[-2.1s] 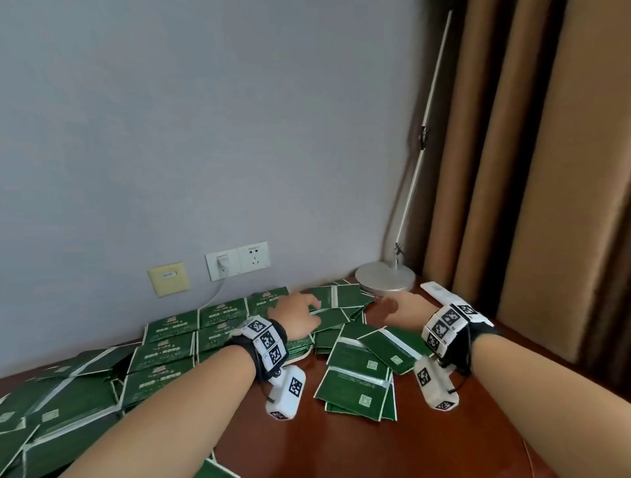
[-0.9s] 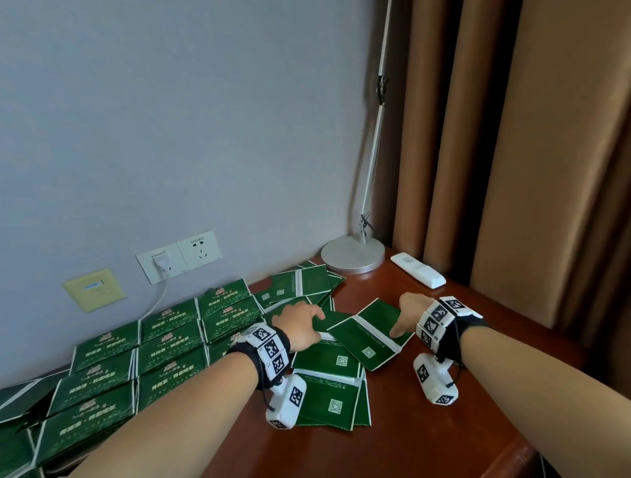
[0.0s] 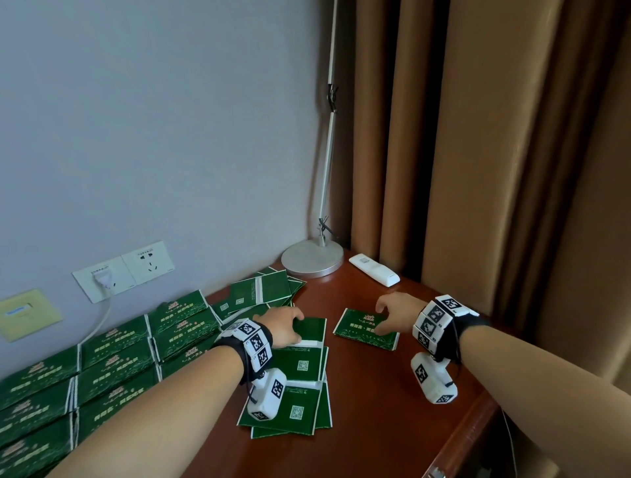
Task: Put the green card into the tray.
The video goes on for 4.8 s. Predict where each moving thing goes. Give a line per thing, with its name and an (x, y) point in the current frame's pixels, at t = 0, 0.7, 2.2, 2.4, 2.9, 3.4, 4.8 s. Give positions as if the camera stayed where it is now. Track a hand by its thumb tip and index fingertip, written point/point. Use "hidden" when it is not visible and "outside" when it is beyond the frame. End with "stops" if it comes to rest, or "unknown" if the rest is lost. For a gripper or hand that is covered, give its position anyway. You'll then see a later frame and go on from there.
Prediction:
green card: (366, 328) (365, 329) (364, 336) (341, 326) (231, 350) (168, 366) (147, 383)
green card: (304, 346) (299, 344) (295, 368) (282, 366) (157, 384) (102, 401) (125, 398)
left hand: (299, 337)/(304, 315) (289, 330)/(298, 305) (283, 366)/(282, 341) (269, 365)/(271, 339) (145, 376)/(141, 356) (77, 404)/(74, 386) (131, 409)/(139, 383)
right hand: (373, 329)/(376, 309) (372, 337)/(378, 315) (378, 322)/(365, 303) (363, 302)/(350, 283) (263, 310)/(254, 302) (217, 339)/(202, 324) (189, 378)/(181, 356)

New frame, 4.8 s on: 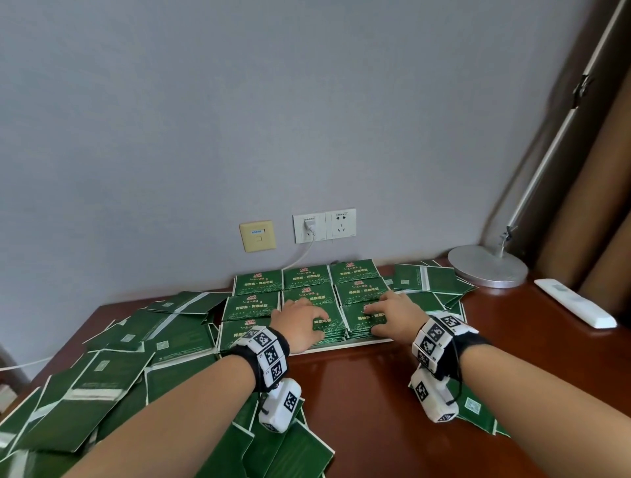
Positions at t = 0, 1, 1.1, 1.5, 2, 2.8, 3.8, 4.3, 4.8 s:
green card: (363, 316) (395, 325) stops
green card: (323, 321) (313, 319) (312, 319) stops
green card: (487, 419) (487, 419) (487, 419) (487, 419) (487, 419) hidden (504, 398) (552, 403) (545, 398)
green card: (471, 404) (471, 404) (471, 404) (471, 404) (471, 404) (494, 413) (441, 376) (469, 396) (468, 396)
left hand: (325, 332)/(329, 315) (368, 330)/(373, 313) (390, 335)/(394, 316) (448, 358)/(453, 342) (455, 370)/(459, 356) (485, 375)/(487, 344) (423, 348)/(430, 334) (462, 371)/(459, 365) (464, 396)/(445, 358)
right hand: (369, 328)/(361, 308) (427, 324)/(424, 299) (454, 330)/(450, 304) (527, 366)/(528, 337) (501, 366)/(510, 357) (523, 377)/(518, 369) (529, 389)/(527, 370) (557, 401)/(562, 388) (549, 401)/(543, 366)

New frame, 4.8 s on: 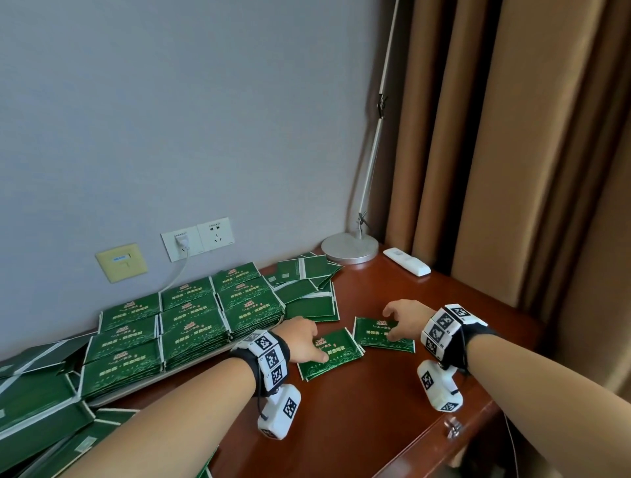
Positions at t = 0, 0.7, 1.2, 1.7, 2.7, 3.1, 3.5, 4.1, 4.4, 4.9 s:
green card: (383, 334) (359, 319) (259, 306) (167, 306) (129, 321) (123, 329) (121, 331) (118, 336) (118, 336) (129, 329)
green card: (331, 353) (305, 341) (211, 339) (104, 364) (117, 362) stops
left hand: (329, 353)/(316, 329) (296, 341)/(295, 323) (195, 344)/(195, 321) (84, 368)/(78, 350) (104, 362)/(89, 352) (108, 361)/(86, 355) (108, 356)/(106, 341) (112, 362)/(108, 345) (113, 359)/(109, 344) (127, 335)/(124, 320)
right hand: (387, 336)/(383, 312) (379, 307)/(362, 299) (286, 297)/(263, 287) (188, 297)/(177, 284) (149, 309)/(137, 301) (140, 317)/(130, 309) (133, 329)/(126, 319) (131, 338)/(120, 331) (134, 336)/(121, 331) (165, 307)/(153, 294)

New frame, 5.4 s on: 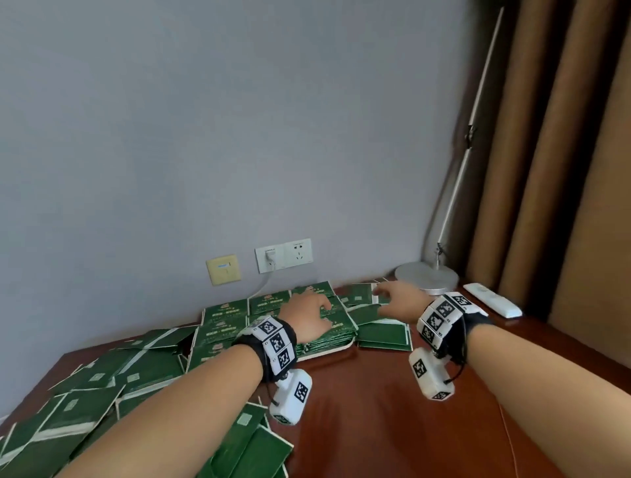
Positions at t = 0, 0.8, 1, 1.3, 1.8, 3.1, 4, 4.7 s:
green card: (367, 294) (367, 294) (367, 294) (367, 294) (378, 291) (497, 348) (491, 355) (491, 358)
green card: (363, 313) (363, 313) (363, 313) (363, 313) (382, 315) (426, 348) (424, 358) (420, 352)
left hand: (330, 322)/(329, 307) (385, 320)/(388, 311) (381, 319)/(385, 308) (378, 321)/(383, 308) (367, 323)/(377, 312) (415, 327)/(428, 329) (430, 366)/(421, 333) (417, 341)/(422, 333)
right hand: (377, 310)/(372, 292) (428, 315)/(422, 297) (413, 310)/(407, 294) (400, 308)/(393, 293) (399, 309)/(395, 301) (525, 340)/(503, 329) (484, 353)/(507, 348) (493, 368)/(506, 340)

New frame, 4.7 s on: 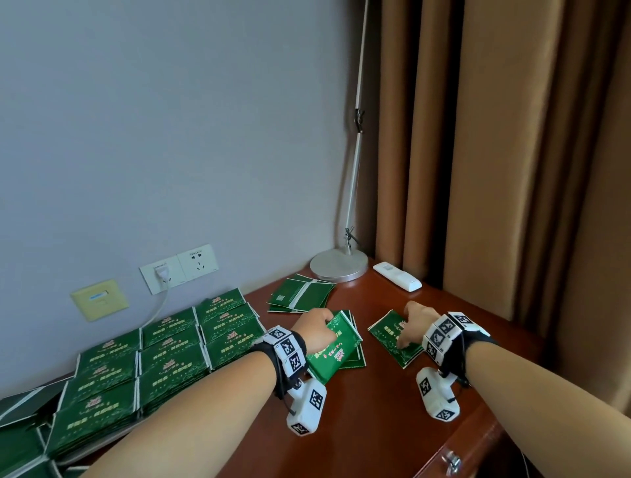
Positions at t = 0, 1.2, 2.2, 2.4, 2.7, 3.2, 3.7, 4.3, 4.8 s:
green card: (396, 337) (249, 316) (231, 317) (228, 318) (229, 318) (221, 322) stops
green card: (333, 347) (183, 340) (165, 340) (167, 340) stops
left hand: (328, 337)/(333, 327) (156, 334)/(163, 324) (144, 349)/(144, 345) (148, 350)/(146, 345) (151, 351)/(149, 345) (164, 350)/(177, 338) (170, 346)/(184, 333) (255, 323)/(264, 313) (300, 317)/(309, 308)
right hand: (398, 347)/(408, 316) (260, 308)/(244, 299) (239, 313)/(237, 296) (239, 311)/(234, 299) (237, 311)/(235, 299) (227, 319)/(222, 314) (235, 313)/(228, 307) (322, 311)/(322, 296) (360, 317)/(359, 298)

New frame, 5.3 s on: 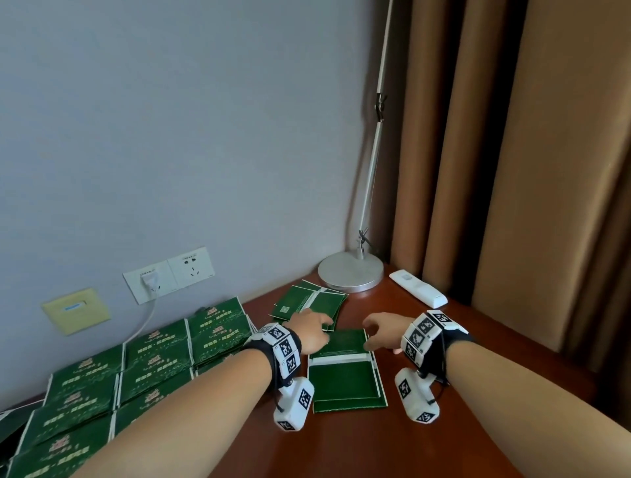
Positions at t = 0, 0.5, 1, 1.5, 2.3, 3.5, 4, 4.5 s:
green card: (341, 364) (344, 366) (346, 368) (347, 366) (408, 363) (407, 372) (406, 369) (377, 338)
green card: (310, 303) (310, 303) (310, 303) (315, 313) (341, 360) (333, 371) (329, 365) (300, 345)
left hand: (324, 336)/(331, 320) (329, 335)/(334, 323) (325, 339)/(328, 326) (315, 342)/(310, 342) (321, 357)/(328, 334) (333, 384)/(322, 345) (320, 356)/(323, 341) (293, 349)/(287, 312)
right hand: (365, 345)/(365, 321) (357, 341)/(359, 321) (364, 342)/(366, 330) (373, 340)/(376, 338) (436, 339)/(420, 335) (421, 382)/(409, 344) (427, 377)/(407, 331) (393, 330)/(372, 297)

